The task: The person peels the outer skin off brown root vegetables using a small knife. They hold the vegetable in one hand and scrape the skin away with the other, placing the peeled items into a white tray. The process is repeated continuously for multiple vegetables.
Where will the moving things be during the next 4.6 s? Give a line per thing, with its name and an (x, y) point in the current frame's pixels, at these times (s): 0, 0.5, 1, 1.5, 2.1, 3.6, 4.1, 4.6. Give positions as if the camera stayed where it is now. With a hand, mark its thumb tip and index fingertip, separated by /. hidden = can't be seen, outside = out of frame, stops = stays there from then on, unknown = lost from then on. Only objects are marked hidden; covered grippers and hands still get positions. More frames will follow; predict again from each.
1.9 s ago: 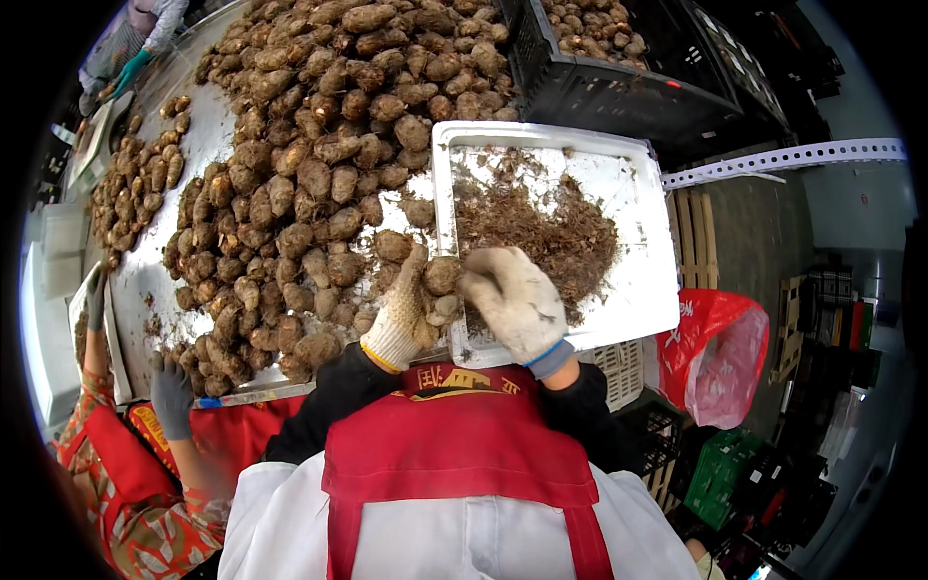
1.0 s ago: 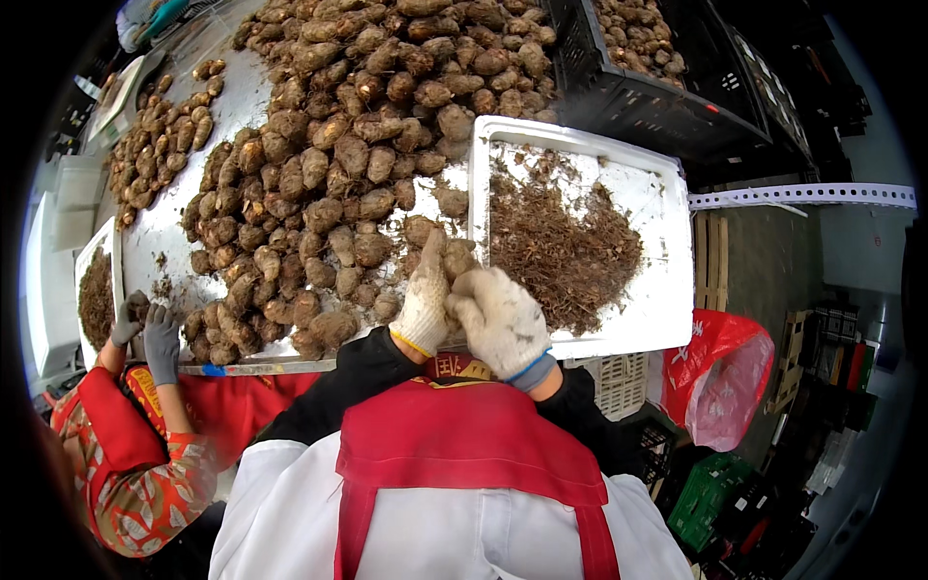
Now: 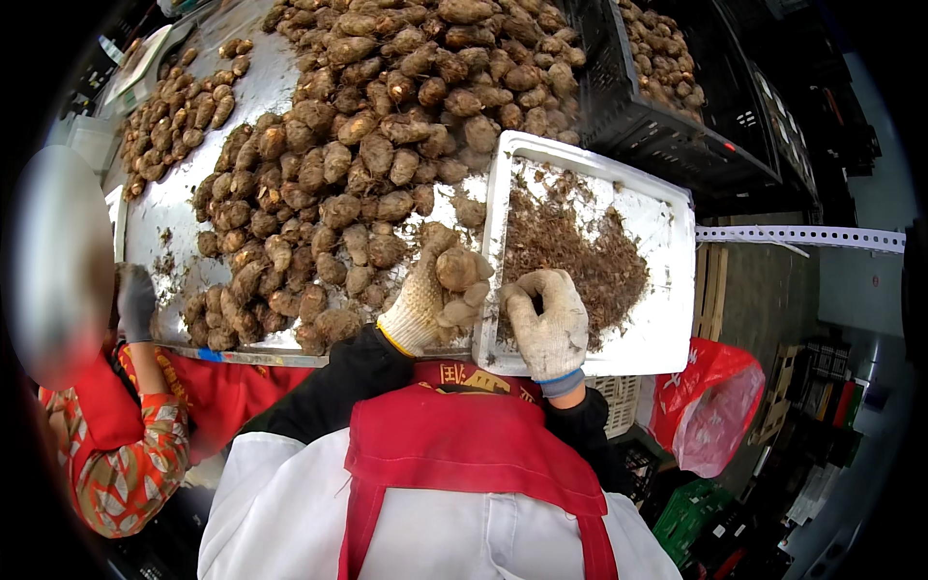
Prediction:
round brown taro root: (457, 268) (443, 259) (343, 257) (323, 285) hidden (338, 378) (323, 334) hidden
left hand: (437, 230)/(481, 269) (414, 225)/(456, 237) (322, 226)/(356, 234) (284, 276)/(317, 255) (318, 353)/(335, 352) (311, 365)/(338, 358) (312, 303)/(328, 306) (300, 280)/(284, 298)
right hand: (510, 293)/(522, 290) (524, 291)/(541, 255) (505, 299)/(515, 262) (461, 325)/(456, 294) (443, 343)/(432, 330) (440, 338)/(435, 328) (464, 338)/(450, 324) (464, 332)/(455, 318)

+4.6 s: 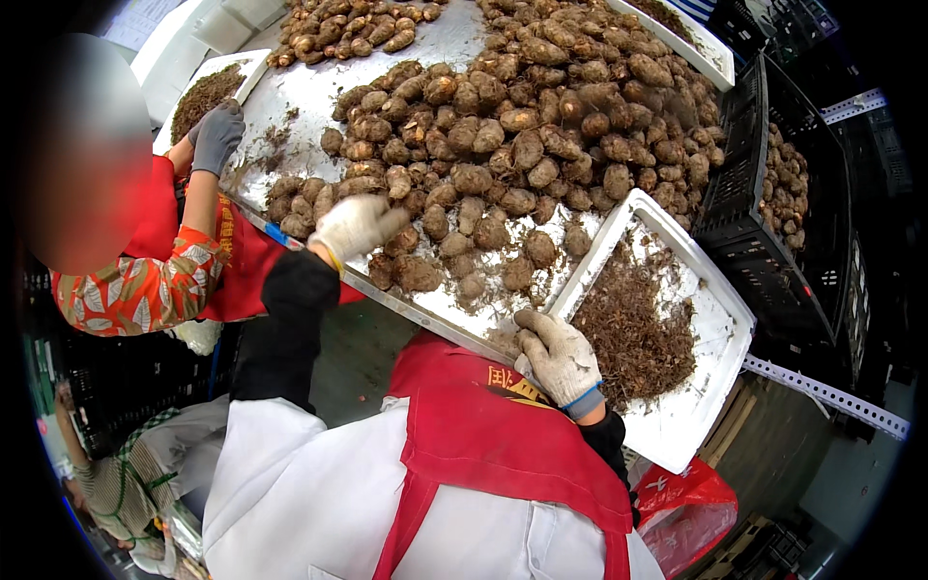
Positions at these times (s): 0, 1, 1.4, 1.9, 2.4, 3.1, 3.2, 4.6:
oval taro root with a pale tip: (402, 241) (537, 300) (561, 304) (575, 306) (572, 317) (571, 327) (572, 326) (570, 318)
left hand: (402, 217)/(376, 224) (526, 320)/(533, 272) (556, 275)/(565, 301) (559, 273)/(584, 309) (568, 287)/(570, 314) (561, 290)/(575, 324) (561, 289)/(580, 323) (560, 283)/(571, 322)
right hand: (526, 336)/(523, 321) (550, 317)/(565, 276) (581, 316)/(591, 272) (617, 309)/(606, 286) (599, 317)/(601, 306) (607, 329)/(603, 315) (607, 327)/(602, 316) (592, 343)/(588, 335)

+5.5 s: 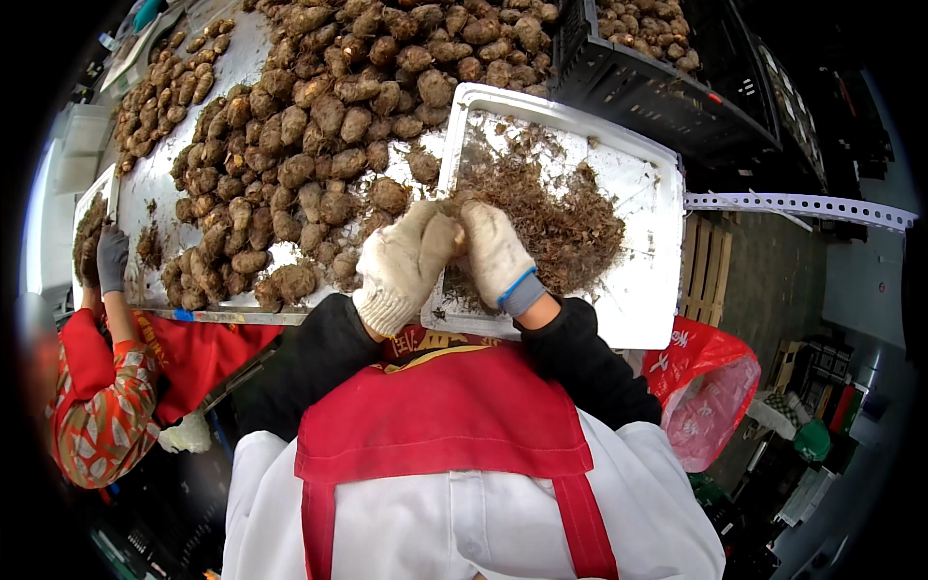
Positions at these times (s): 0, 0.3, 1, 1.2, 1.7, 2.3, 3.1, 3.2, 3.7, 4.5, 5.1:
oval taro root with a pale tip: (454, 236) (466, 253) (441, 232) (441, 236) (435, 228) (433, 245) (443, 256) (446, 258) (430, 260) (352, 288) hidden
left hand: (451, 229)/(444, 217) (457, 240)/(456, 223) (408, 214)/(437, 215) (404, 210)/(443, 230) (437, 237)/(446, 208) (449, 269)/(449, 224) (462, 282)/(454, 237) (461, 282)/(451, 237) (448, 274)/(431, 238) (340, 258)/(371, 276) (246, 199)/(223, 191)
right hand: (457, 219)/(450, 217) (465, 223)/(465, 199) (466, 243)/(468, 208) (482, 234)/(483, 218) (558, 240)/(549, 219) (469, 260)/(469, 216) (500, 238)/(492, 220) (493, 240)/(482, 214) (444, 252)/(438, 228) (462, 249)/(458, 228) (461, 262)/(456, 242)

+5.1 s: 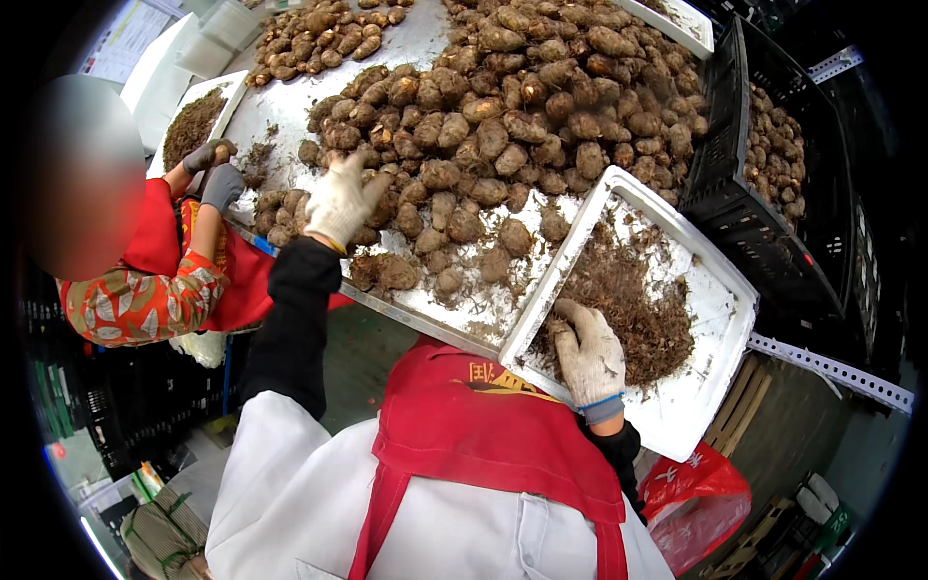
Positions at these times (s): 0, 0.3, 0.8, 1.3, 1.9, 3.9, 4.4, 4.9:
elongated taro root with an orange tip: hidden hidden (519, 262) (539, 286) (527, 286) hidden (559, 298) (558, 292)
left hand: (381, 174)/(360, 155) (367, 176)/(358, 169) (483, 245)/(509, 257) (511, 280)/(527, 268) (517, 256)/(539, 296) (541, 282)/(541, 279) (541, 271)/(566, 300) (541, 268)/(565, 303)
right hand: (561, 326)/(563, 308) (553, 326)/(554, 308) (536, 293)/(554, 234) (545, 294)/(549, 261) (576, 304)/(564, 275) (559, 280)/(554, 269) (578, 294)/(582, 257) (577, 307)/(589, 280)

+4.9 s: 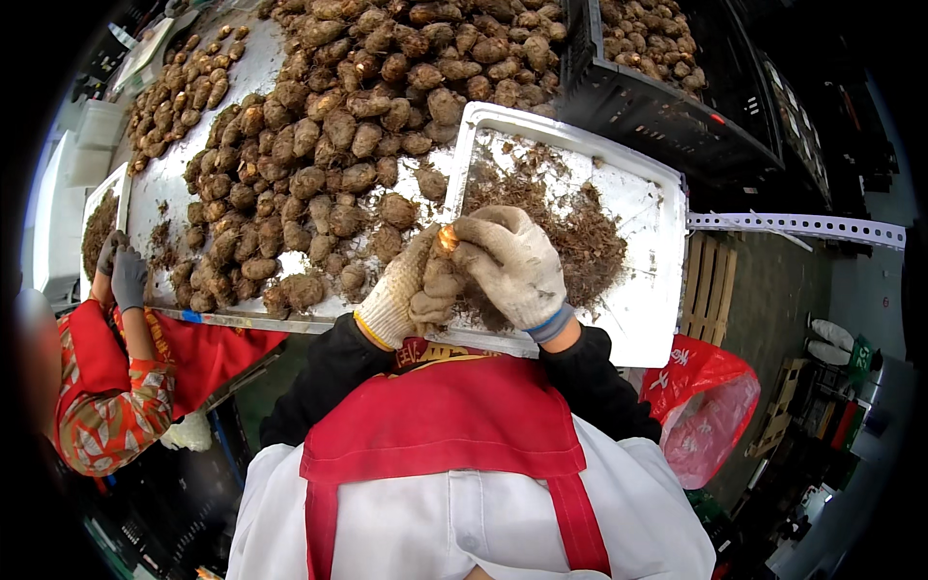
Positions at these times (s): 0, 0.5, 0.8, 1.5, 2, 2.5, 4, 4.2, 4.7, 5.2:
elongated taro root with an orange tip: (445, 246) (446, 244) (447, 240) (445, 239) (448, 242) (453, 258) (372, 254) (353, 264) (272, 354) (306, 346)
left hand: (424, 229)/(458, 255) (418, 228)/(456, 251) (416, 223)/(456, 249) (409, 220)/(450, 229) (418, 232)/(451, 227) (418, 232)/(454, 233) (340, 244)/(381, 235) (323, 258)/(355, 240) (254, 344)/(268, 330) (288, 329)/(296, 331)
right hand: (467, 255)/(468, 223) (473, 266)/(480, 249) (459, 271)/(470, 252) (505, 267)/(509, 239) (463, 284)/(471, 242) (505, 253)/(479, 242) (462, 268)/(450, 265) (458, 268)/(446, 265) (469, 260)/(457, 257) (465, 263)/(452, 260)

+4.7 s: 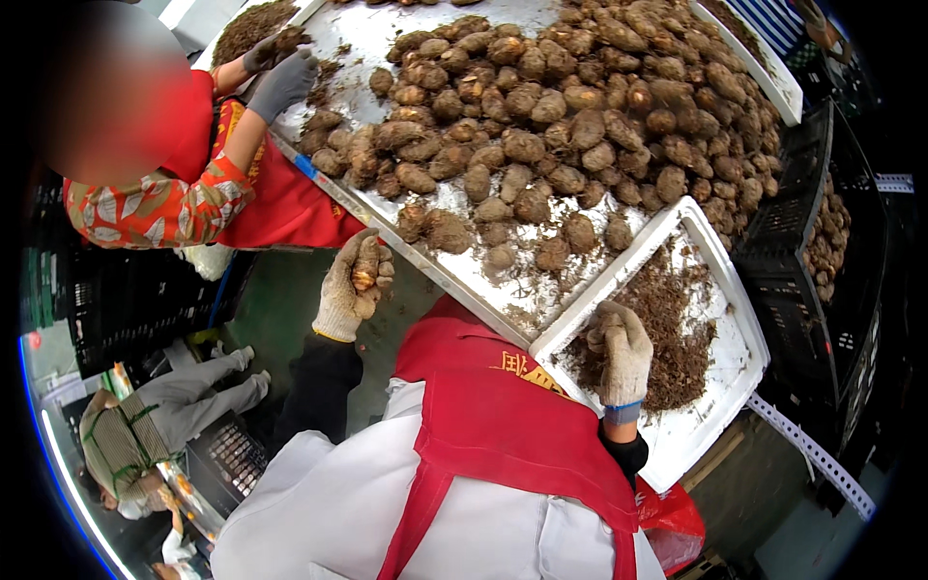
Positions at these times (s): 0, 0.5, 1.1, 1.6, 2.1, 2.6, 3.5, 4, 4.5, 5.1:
elongated taro root with an orange tip: (367, 262) (391, 272) (385, 273) (391, 272) (397, 271) (390, 269) (449, 237) (398, 45) hidden hidden
left hand: (355, 241)/(377, 238) (385, 246)/(392, 254) (376, 243)/(386, 255) (387, 247)/(393, 256) (387, 246)/(396, 255) (379, 245)/(392, 253) (448, 197)/(467, 211) (385, 30)/(397, 34) (522, 46)/(528, 27) (516, 55)/(516, 26)
right hand: (610, 319)/(598, 307) (605, 319)/(593, 307) (599, 310)/(585, 301) (601, 315)/(589, 303) (601, 313)/(589, 304) (598, 316)/(586, 304) (611, 325)/(600, 315) (613, 296)/(605, 290) (610, 307)/(603, 301) (609, 303)/(602, 295)

